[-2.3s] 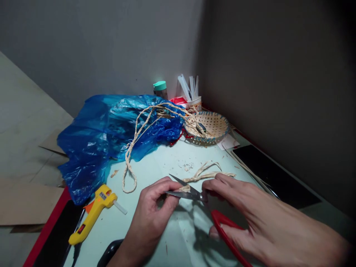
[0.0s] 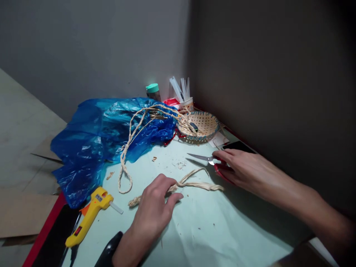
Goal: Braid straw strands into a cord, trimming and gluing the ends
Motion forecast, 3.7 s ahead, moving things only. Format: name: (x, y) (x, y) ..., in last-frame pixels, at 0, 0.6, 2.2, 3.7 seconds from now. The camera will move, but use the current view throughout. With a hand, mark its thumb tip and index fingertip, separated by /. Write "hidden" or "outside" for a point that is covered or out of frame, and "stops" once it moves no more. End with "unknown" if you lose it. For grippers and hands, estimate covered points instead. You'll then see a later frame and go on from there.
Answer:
red-handled scissors: (218, 163) (204, 153) (218, 156) (218, 156)
braided straw cord: (175, 187) (133, 159) (167, 181) (157, 200)
left hand: (178, 192)/(180, 190) (136, 166)/(136, 164) (168, 182)/(172, 182) (152, 166)/(159, 172)
right hand: (220, 168)/(221, 167) (208, 159)/(202, 159) unknown

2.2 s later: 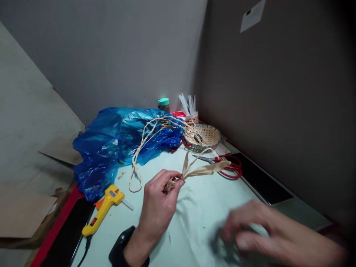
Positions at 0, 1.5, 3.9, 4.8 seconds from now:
yellow hot glue gun: (106, 205) (106, 205) (152, 191) (192, 158)
braided straw cord: (179, 179) (172, 193) (143, 207) (150, 173)
left hand: (180, 180)/(183, 180) (167, 165)/(172, 171) (149, 219)/(161, 221) (154, 174)/(157, 178)

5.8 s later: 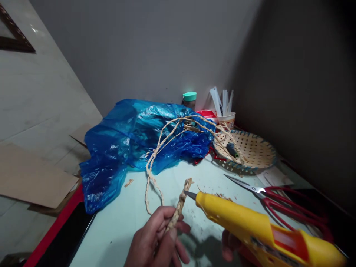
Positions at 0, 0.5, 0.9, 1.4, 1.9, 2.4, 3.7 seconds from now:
yellow hot glue gun: hidden hidden (264, 217) (246, 225) (242, 230) (245, 223) (253, 231)
braided straw cord: (179, 214) (187, 221) (216, 245) (209, 249) (208, 249) (216, 245) (212, 248)

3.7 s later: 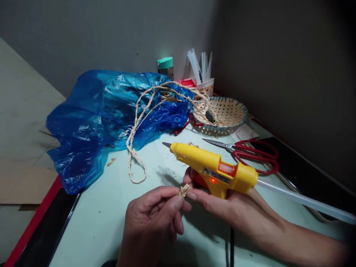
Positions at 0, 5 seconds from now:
braided straw cord: (184, 191) (153, 179)
left hand: (187, 193)/(187, 195) (153, 179)/(154, 183)

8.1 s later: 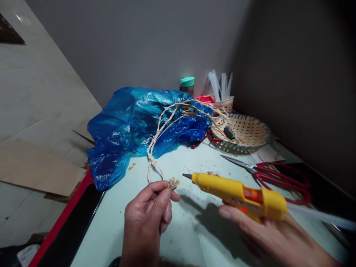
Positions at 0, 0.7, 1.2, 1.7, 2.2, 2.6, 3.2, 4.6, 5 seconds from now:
yellow hot glue gun: (243, 198) (221, 181) (221, 186) (223, 179) stops
braided straw cord: (172, 185) (180, 194) (188, 206) (197, 208) (197, 207) (196, 208) (188, 217) (189, 203) (195, 203)
left hand: (172, 185)/(171, 187) (179, 194)/(178, 195) (187, 205)/(185, 202) (197, 208)/(193, 208) (195, 205)/(194, 210) (198, 208)/(196, 210) (195, 212)/(201, 214) (191, 204)/(193, 209) (197, 204)/(199, 207)
right hand: (227, 202)/(226, 232) (214, 172)/(206, 184) (221, 182)/(243, 213) (202, 208)/(200, 215) (208, 212)/(207, 212) (205, 210)/(206, 209) (204, 211)/(205, 205) (229, 197)/(213, 177) (221, 193)/(211, 202)

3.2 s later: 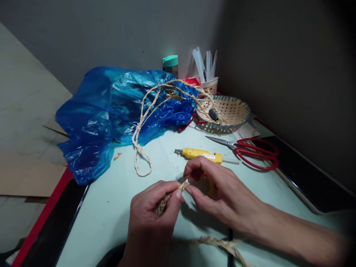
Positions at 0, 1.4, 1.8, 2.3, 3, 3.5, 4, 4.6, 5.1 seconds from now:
braided straw cord: (174, 195) (175, 183) (180, 182) (179, 187) (179, 189) (184, 185) (185, 184) (184, 181) (193, 164)
left hand: (181, 190)/(186, 191) (177, 183)/(179, 187) (182, 183)/(185, 185) (177, 183)/(177, 192) (180, 184)/(177, 197) (184, 178)/(181, 194) (187, 179)/(183, 194) (187, 174)/(183, 188) (196, 163)/(193, 176)
right hand: (189, 187)/(189, 182) (211, 170)/(196, 154) (204, 169)/(194, 179) (203, 185)/(203, 200) (201, 186)/(219, 203) (197, 178)/(211, 196) (206, 175)/(223, 194) (209, 168)/(209, 186) (208, 159)/(214, 183)

